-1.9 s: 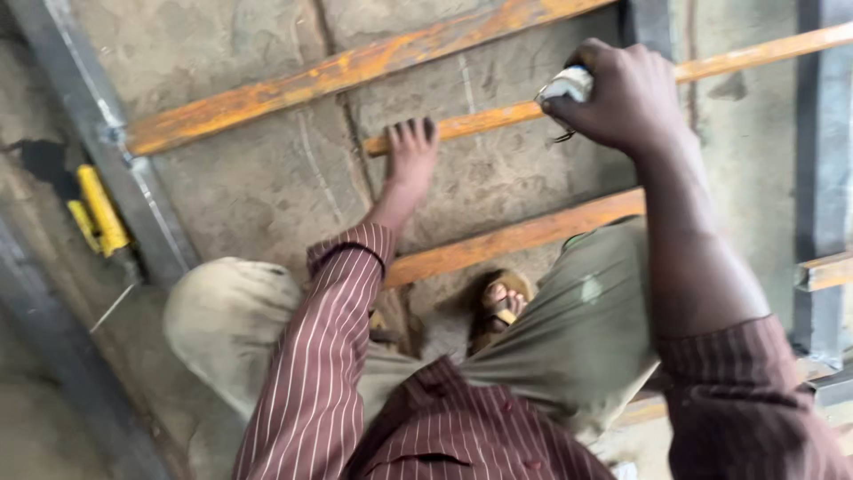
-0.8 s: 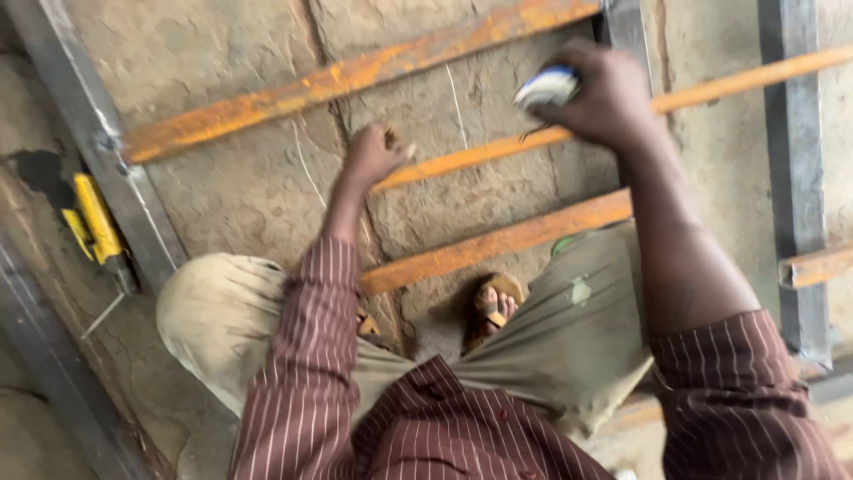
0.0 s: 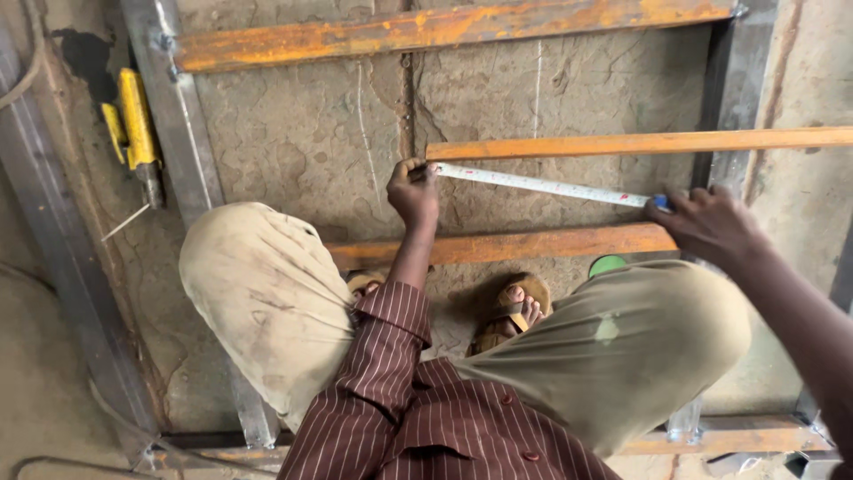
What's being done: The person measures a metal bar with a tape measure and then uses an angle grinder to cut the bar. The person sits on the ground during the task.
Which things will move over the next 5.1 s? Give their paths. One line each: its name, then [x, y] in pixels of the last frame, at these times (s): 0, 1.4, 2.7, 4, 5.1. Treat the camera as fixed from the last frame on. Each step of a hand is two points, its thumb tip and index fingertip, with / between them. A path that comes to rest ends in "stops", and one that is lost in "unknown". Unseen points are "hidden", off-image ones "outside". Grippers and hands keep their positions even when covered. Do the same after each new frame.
long thin rusty orange metal bar: [640, 143] [640, 143] [640, 143] [559, 185] [489, 164]
blue and white tape measure: [662, 205] [625, 320] [706, 255] [616, 204] [531, 196]
left hand: [428, 160]/[419, 161] [492, 266]/[489, 237] [486, 199]/[491, 202] [450, 181]/[439, 176] [505, 186]/[511, 181]
right hand: [672, 223]/[655, 205] [623, 326]/[622, 310] [686, 275]/[680, 248] [630, 214]/[608, 202] [538, 205]/[515, 190]

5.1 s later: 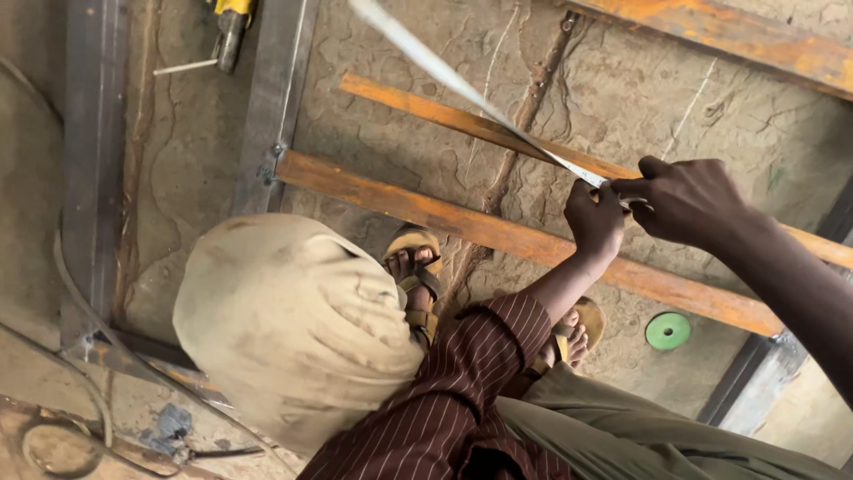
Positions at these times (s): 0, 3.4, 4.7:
long thin rusty orange metal bar: [566, 157] [566, 157] [592, 160]
blue and white tape measure: [629, 199] [653, 189] [665, 193]
left hand: [608, 177]/[613, 176] [605, 209]/[590, 230] [624, 174]/[640, 195]
right hand: [633, 211]/[611, 187] [665, 216]/[652, 180] [623, 100]/[631, 100]

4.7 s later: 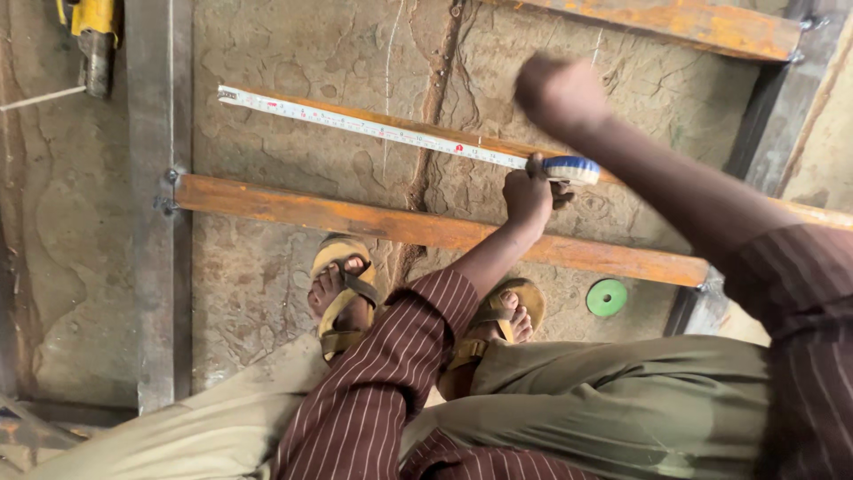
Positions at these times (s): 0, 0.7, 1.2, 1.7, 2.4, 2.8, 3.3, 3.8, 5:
long thin rusty orange metal bar: [507, 147] [604, 184] [604, 184] [609, 173] [680, 186] [703, 209] outside stops
blue and white tape measure: [570, 169] [347, 91] [388, 166] [491, 302] stops
small white chalk piece: hidden [481, 138] hidden hidden hidden hidden [639, 352] stops
left hand: [538, 156]/[556, 174] [257, 66]/[309, 38] [395, 101]/[392, 99] [492, 181]/[511, 152] [429, 142]/[419, 115] [620, 199]/[619, 167] [462, 71]/[442, 41] outside unknown
right hand: [513, 85]/[521, 84] [486, 138]/[489, 135] [483, 255]/[488, 256] [569, 295]/[562, 285] [522, 374]/[528, 364] [608, 350]/[620, 337] [660, 465]/[672, 479] outside unknown

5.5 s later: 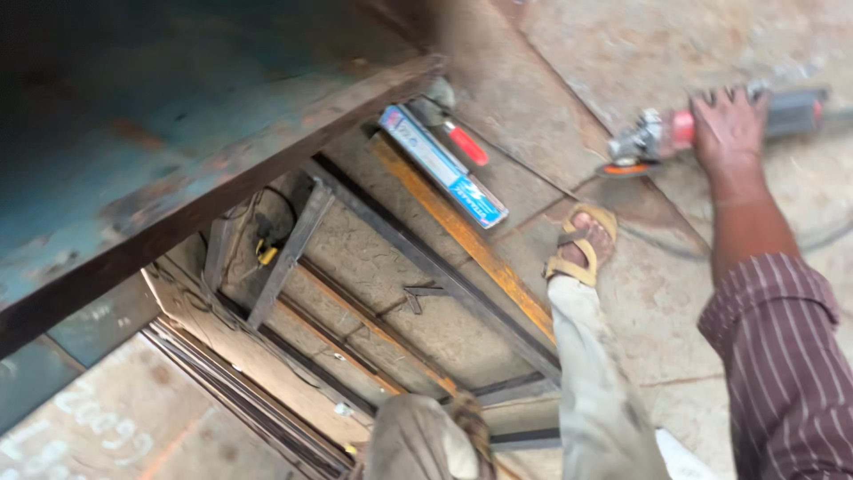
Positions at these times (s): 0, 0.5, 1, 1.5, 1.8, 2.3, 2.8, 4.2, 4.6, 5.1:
long thin rusty orange metal bar: outside outside outside outside outside outside outside outside [458, 401] outside
red and black angle grinder: [706, 128] outside outside outside outside outside outside outside outside outside
right hand: [688, 116]/[681, 91] [757, 334]/[767, 286] outside/[786, 449] outside/[427, 447] outside/[282, 478] outside outside [441, 455]/[438, 444] [450, 457]/[452, 447] [446, 462]/[452, 459]

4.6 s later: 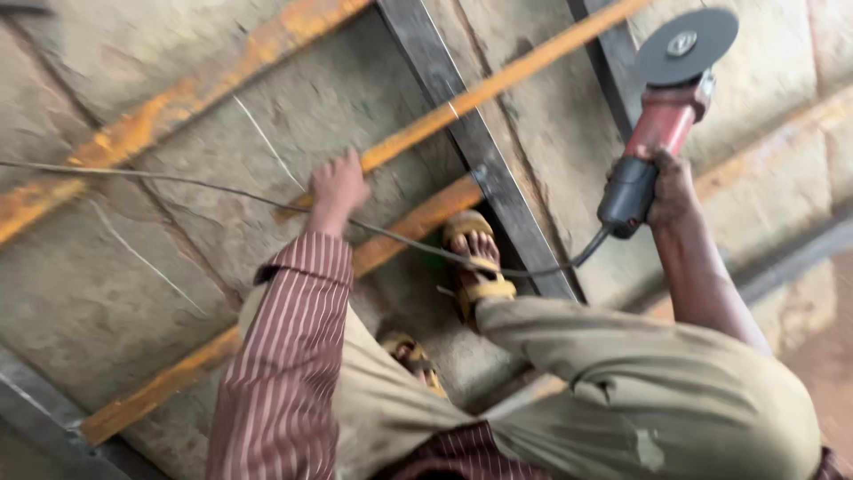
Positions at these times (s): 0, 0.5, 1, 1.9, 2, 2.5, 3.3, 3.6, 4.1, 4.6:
long thin rusty orange metal bar: [467, 103] [568, 61] [568, 61] [618, 25] [611, 31] [593, 45] [595, 41] [586, 48] [572, 59] [574, 58]
red and black angle grinder: [660, 129] [709, 157] [771, 84] [599, 151] [596, 156] [587, 160] [582, 135] [579, 137] [583, 155] [579, 144]
left hand: [388, 169]/[356, 139] [425, 445]/[448, 368] unknown
right hand: [640, 145]/[622, 151] [678, 179]/[680, 173] [729, 132]/[750, 116] [600, 154]/[598, 149] [597, 156]/[596, 153] [585, 158]/[588, 160] [576, 145]/[579, 140] [575, 146]/[577, 141] [576, 158]/[581, 154] [574, 145]/[578, 144]

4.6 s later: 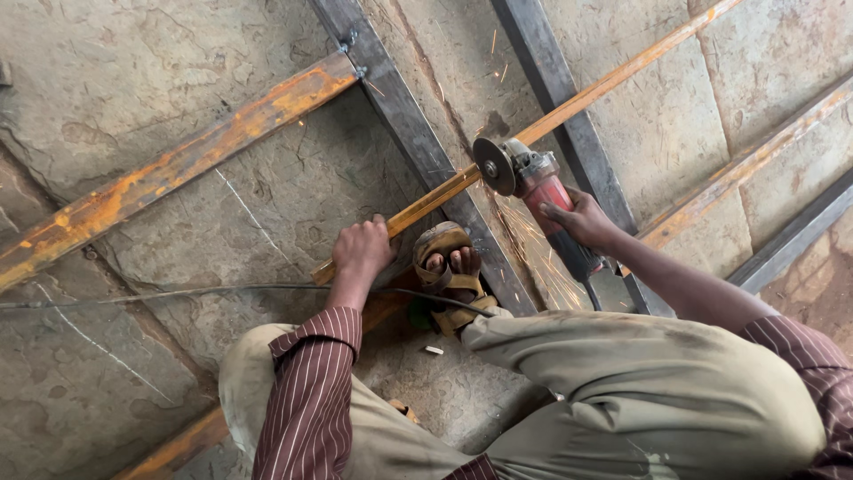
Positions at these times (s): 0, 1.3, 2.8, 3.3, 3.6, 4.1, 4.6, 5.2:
long thin rusty orange metal bar: [536, 131] [531, 146] [541, 140] [533, 147] [537, 143] [541, 140] [544, 135] [542, 151]
red and black angle grinder: [546, 204] [560, 224] [574, 218] [564, 221] [563, 216] [566, 216] [572, 213] [575, 229]
left hand: [379, 236]/[374, 229] [385, 243]/[387, 229] [393, 240]/[390, 224] [386, 252]/[388, 232] [388, 243]/[391, 235] [388, 241]/[391, 235] [398, 239]/[391, 227] [396, 251]/[402, 230]
right hand: [543, 205]/[544, 203] [557, 228]/[556, 223] [577, 223]/[573, 222] [561, 228]/[562, 219] [558, 224]/[560, 214] [560, 226]/[561, 211] [571, 218]/[570, 213] [576, 235]/[574, 231]

